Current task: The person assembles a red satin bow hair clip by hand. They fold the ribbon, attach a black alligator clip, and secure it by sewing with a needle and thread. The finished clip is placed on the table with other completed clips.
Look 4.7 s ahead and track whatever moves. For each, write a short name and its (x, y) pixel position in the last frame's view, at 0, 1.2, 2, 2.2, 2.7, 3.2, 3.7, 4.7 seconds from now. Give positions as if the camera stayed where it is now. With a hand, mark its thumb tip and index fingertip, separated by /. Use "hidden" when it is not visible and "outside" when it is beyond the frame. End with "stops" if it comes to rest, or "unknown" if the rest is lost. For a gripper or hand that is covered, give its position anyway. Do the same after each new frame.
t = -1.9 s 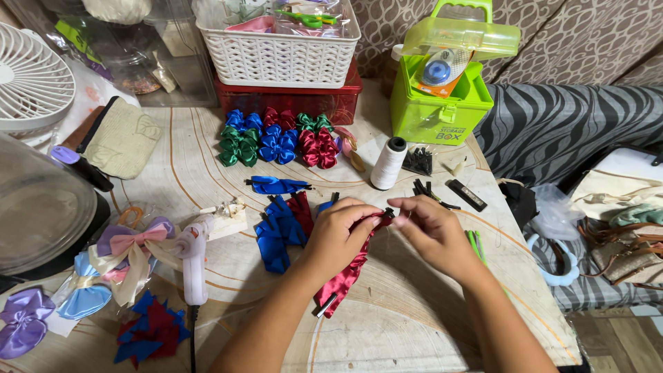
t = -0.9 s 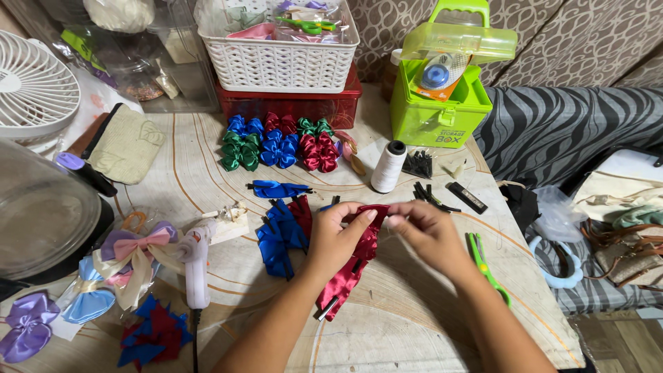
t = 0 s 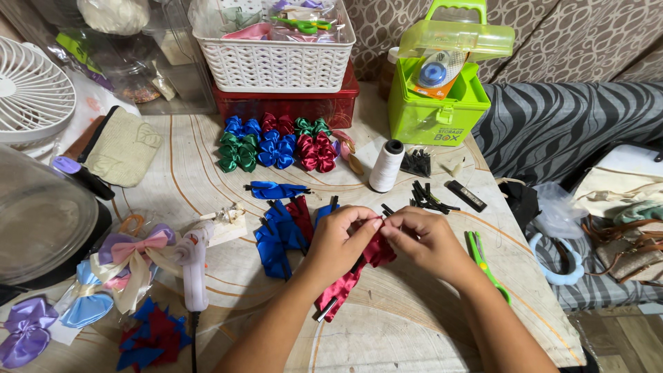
red satin ribbon piece: (378, 247) (389, 252) (388, 254) (388, 254) (389, 255) (387, 254) (384, 251) (349, 214)
needle with white thread: hidden hidden hidden hidden hidden hidden (387, 215) (503, 188)
left hand: (377, 222)/(376, 218) (382, 223)/(387, 225) (381, 223)/(385, 224) (381, 224)/(387, 224) (382, 224)/(387, 224) (381, 224)/(386, 225) (377, 220)/(379, 220) (342, 194)/(340, 188)
right hand: (388, 230)/(387, 231) (389, 224)/(388, 222) (393, 220)/(393, 220) (393, 220)/(394, 219) (392, 220)/(392, 219) (392, 223)/(392, 217) (393, 223)/(392, 219) (534, 174)/(529, 172)

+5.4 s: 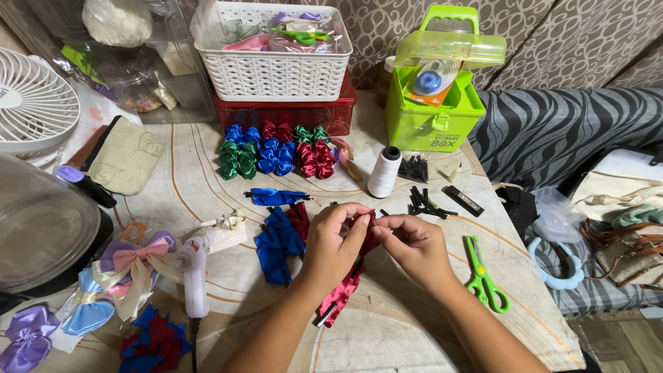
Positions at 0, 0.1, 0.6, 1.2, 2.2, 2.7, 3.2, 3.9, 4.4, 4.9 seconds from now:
red satin ribbon piece: (368, 232) (368, 232) (366, 229) hidden (357, 254) (360, 249) (372, 217) (364, 213) (362, 218) (360, 217)
needle with white thread: (375, 222) (375, 222) (373, 221) (381, 217) (513, 186) (371, 222) hidden hidden hidden hidden
left hand: (366, 217)/(367, 211) (366, 217)/(366, 211) (365, 220)/(366, 212) (373, 232)/(378, 224) (366, 231)/(368, 219) (371, 237)/(368, 218) (376, 241)/(367, 207) (360, 223)/(343, 187) (366, 231)/(358, 194) (364, 226)/(351, 190)
right hand: (379, 232)/(375, 226) (379, 232)/(375, 226) (381, 232)/(375, 226) (390, 221)/(379, 222) (538, 171)/(533, 176) (383, 241)/(375, 224) (395, 216)/(393, 221) (392, 226)/(397, 228) (391, 228)/(392, 230) (391, 231)/(390, 231)

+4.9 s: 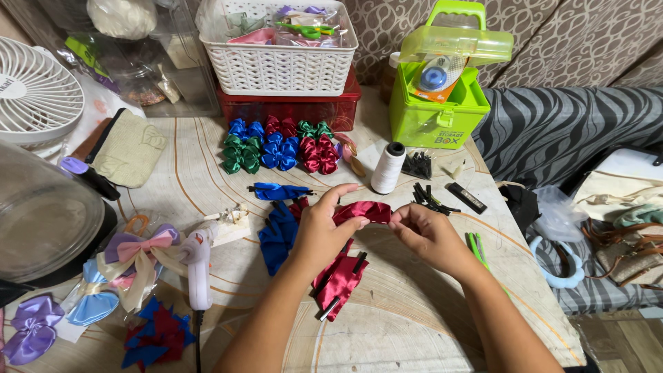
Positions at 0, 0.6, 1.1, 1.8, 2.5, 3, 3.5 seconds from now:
right hand: (394, 226)/(393, 227) (390, 225)/(385, 223) (388, 226)/(387, 220) (386, 223)/(409, 225) (419, 205)/(425, 199) (390, 228)/(377, 206) (387, 226)/(384, 223)

